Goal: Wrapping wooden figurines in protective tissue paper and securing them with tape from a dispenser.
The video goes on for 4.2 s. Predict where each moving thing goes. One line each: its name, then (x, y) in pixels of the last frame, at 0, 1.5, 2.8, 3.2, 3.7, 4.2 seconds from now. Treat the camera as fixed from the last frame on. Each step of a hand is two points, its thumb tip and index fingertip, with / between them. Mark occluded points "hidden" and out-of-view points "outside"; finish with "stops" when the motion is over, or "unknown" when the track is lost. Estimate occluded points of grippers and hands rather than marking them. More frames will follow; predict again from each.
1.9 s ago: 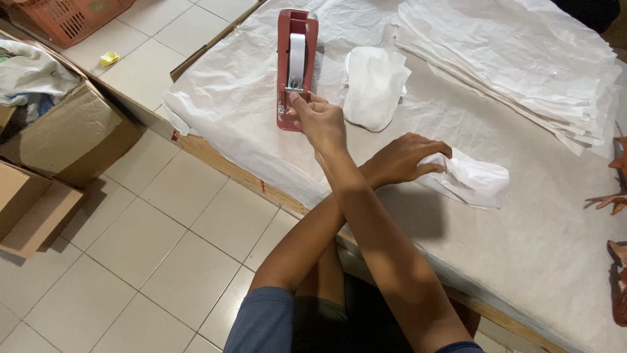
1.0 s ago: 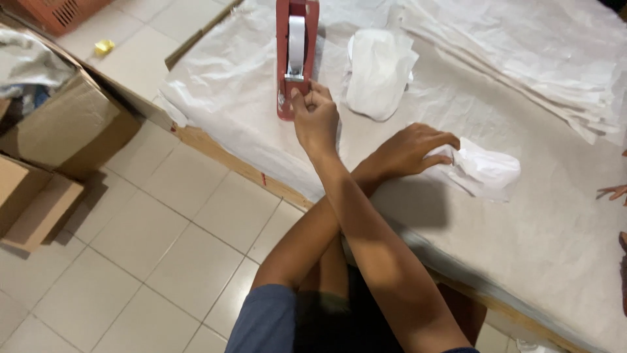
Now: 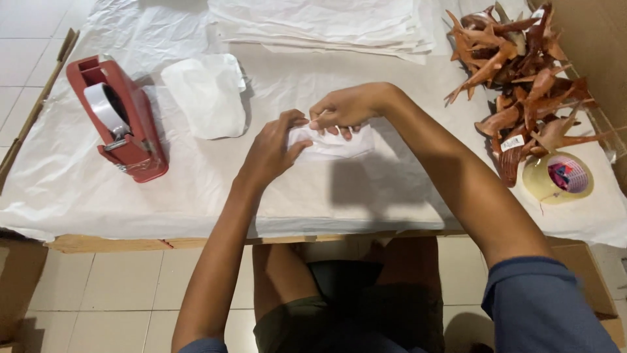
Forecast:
white tissue-wrapped bundle: (331, 143) (336, 142) (344, 141) (340, 144) (320, 135) (311, 136)
left hand: (311, 145)/(302, 118) (309, 144)/(312, 137) (320, 143)/(318, 132) (317, 146)/(320, 135) (302, 153)/(285, 102) (300, 161)/(294, 116)
right hand: (315, 125)/(322, 134) (314, 134)/(327, 134) (333, 131)/(354, 134) (327, 137)/(322, 131) (330, 130)/(319, 110) (320, 154)/(316, 109)

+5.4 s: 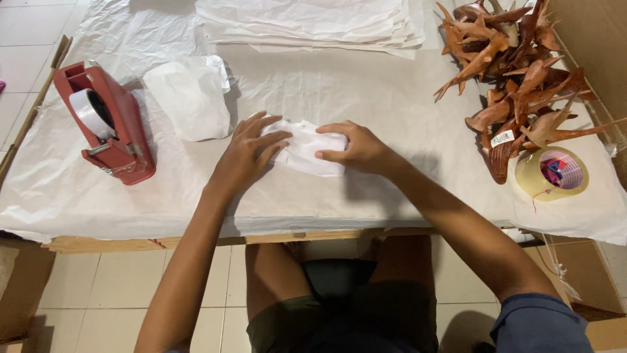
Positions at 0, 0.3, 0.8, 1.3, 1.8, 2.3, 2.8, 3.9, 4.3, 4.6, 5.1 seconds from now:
white tissue-wrapped bundle: (306, 149) (298, 149) (295, 151) (296, 148) (296, 101) (301, 85) stops
left hand: (286, 145)/(292, 137) (284, 142)/(290, 130) (284, 145)/(289, 136) (281, 142)/(284, 126) (192, 93)/(186, 78) (182, 93)/(172, 80) (199, 106)/(195, 90) (203, 106)/(188, 101) (191, 115)/(184, 99) (188, 108)/(179, 96) (182, 117)/(172, 118)
right hand: (318, 155)/(317, 131) (302, 143)/(298, 136) (292, 150)/(295, 140) (306, 166)/(295, 137) (310, 126)/(316, 103) (230, 72)/(238, 56) (196, 89)/(188, 78) (212, 73)/(192, 61) (210, 83)/(197, 77) (208, 94)/(197, 78) (83, 136)/(84, 136)

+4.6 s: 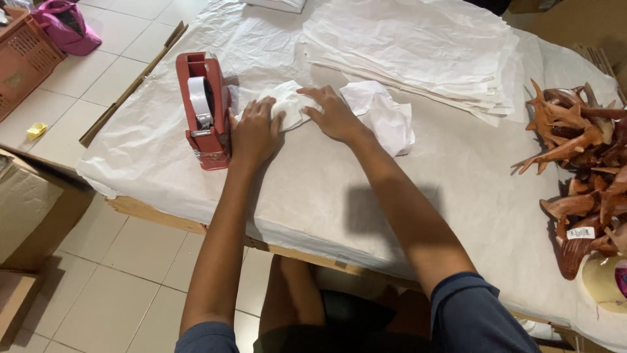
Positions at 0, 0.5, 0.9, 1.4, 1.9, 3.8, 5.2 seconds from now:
white tissue-wrapped bundle: (284, 105) (289, 103) (278, 108) (287, 105) (283, 107) (295, 110) (306, 134)
left hand: (282, 115)/(276, 101) (269, 119)/(262, 119) (229, 164)/(217, 129) (283, 131)/(272, 117) (284, 111)/(275, 100) (277, 129)/(269, 100) (294, 133)/(294, 114)
right hand: (305, 108)/(298, 90) (205, 119)/(202, 119) (198, 109)/(209, 117) (183, 122)/(198, 125) (206, 138)/(214, 148) (222, 125)/(228, 118) (308, 111)/(302, 112)

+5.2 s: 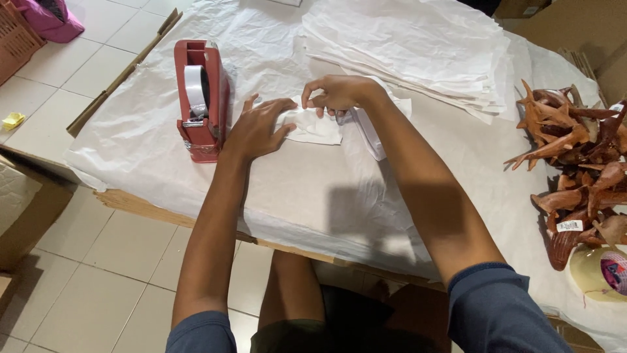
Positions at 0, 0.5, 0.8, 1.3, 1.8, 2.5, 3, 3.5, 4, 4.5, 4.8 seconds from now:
white tissue-wrapped bundle: (372, 127) (372, 127) (372, 127) (372, 127) (372, 127) (372, 127) (372, 127) (372, 127) (372, 127) (372, 127) (370, 111)
white tissue-wrapped bundle: (310, 125) (310, 125) (309, 124) (309, 125) (309, 126) (311, 125) (310, 125) (307, 118) (303, 117) (307, 120) (291, 97)
left hand: (295, 125)/(295, 106) (295, 126)/(293, 111) (294, 126)/(292, 111) (294, 125)/(292, 111) (293, 124)/(293, 110) (295, 128)/(303, 116) (295, 126)/(305, 120) (296, 129)/(307, 121) (286, 134)/(287, 101) (285, 133)/(286, 108) (279, 117)/(264, 100)
right hand: (309, 102)/(303, 104) (306, 106)/(302, 106) (302, 99)/(300, 101) (302, 108)/(299, 100) (306, 110)/(305, 103) (313, 120)/(314, 104) (319, 123)/(324, 107) (322, 140)/(311, 123) (310, 151)/(311, 119) (350, 129)/(350, 100) (372, 111)/(370, 98)

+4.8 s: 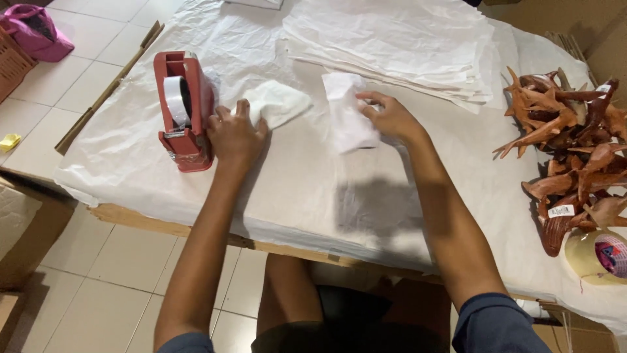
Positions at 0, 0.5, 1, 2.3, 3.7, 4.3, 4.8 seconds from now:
white tissue-wrapped bundle: (351, 112) (315, 105) (279, 97) stops
white tissue-wrapped bundle: (273, 104) (265, 89) (239, 82) (237, 92) stops
red tape dispenser: (183, 110) (183, 110) (183, 110) (181, 97) (229, 123) stops
sheet of white tissue paper: hidden (390, 40) (390, 40) (394, 34) (476, 95) (437, 180) (432, 180)
left hand: (263, 124)/(247, 108) (271, 102)/(242, 94) (251, 96)/(231, 88) (199, 122)/(162, 127) (380, 116)/(410, 86) (326, 223)/(349, 212) (290, 229)/(326, 202)
right hand: (355, 111)/(353, 99) (318, 113)/(319, 94) (283, 108)/(284, 90) (423, 77)/(420, 71) (498, 179)/(499, 180) (509, 261)/(502, 259) (501, 270)/(489, 260)

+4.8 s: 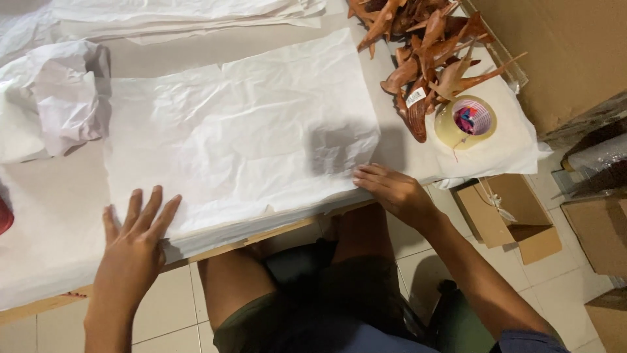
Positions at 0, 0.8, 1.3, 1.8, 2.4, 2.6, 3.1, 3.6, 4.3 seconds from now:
sheet of white tissue paper: (240, 137) (235, 145) (224, 128) stops
dark wooden whale figurine with barcode label: (415, 101) (415, 101) (417, 103) (425, 93) (415, 109) (426, 111) (463, 79) (444, 77) (430, 73)
light brown wooden hammerhead shark figurine: (402, 76) (402, 76) (402, 76) (402, 76) (402, 76) (388, 85) (399, 73) (367, 66) (334, 70)
left hand: (159, 245)/(181, 199) (288, 180)/(276, 141) (276, 166)/(263, 127) (272, 166)/(261, 128) (350, 126)/(354, 94) (378, 106)/(379, 72) (388, 92)/(386, 67) (348, 77)/(348, 56) (305, 76)/(305, 62)
right hand: (366, 187)/(354, 182) (412, 141)/(418, 122) (405, 130)/(429, 115) (435, 124)/(443, 105) (416, 140)/(435, 117) (433, 146)/(451, 122) (458, 109)/(479, 89) (437, 107)/(456, 86) (424, 106)/(440, 82)

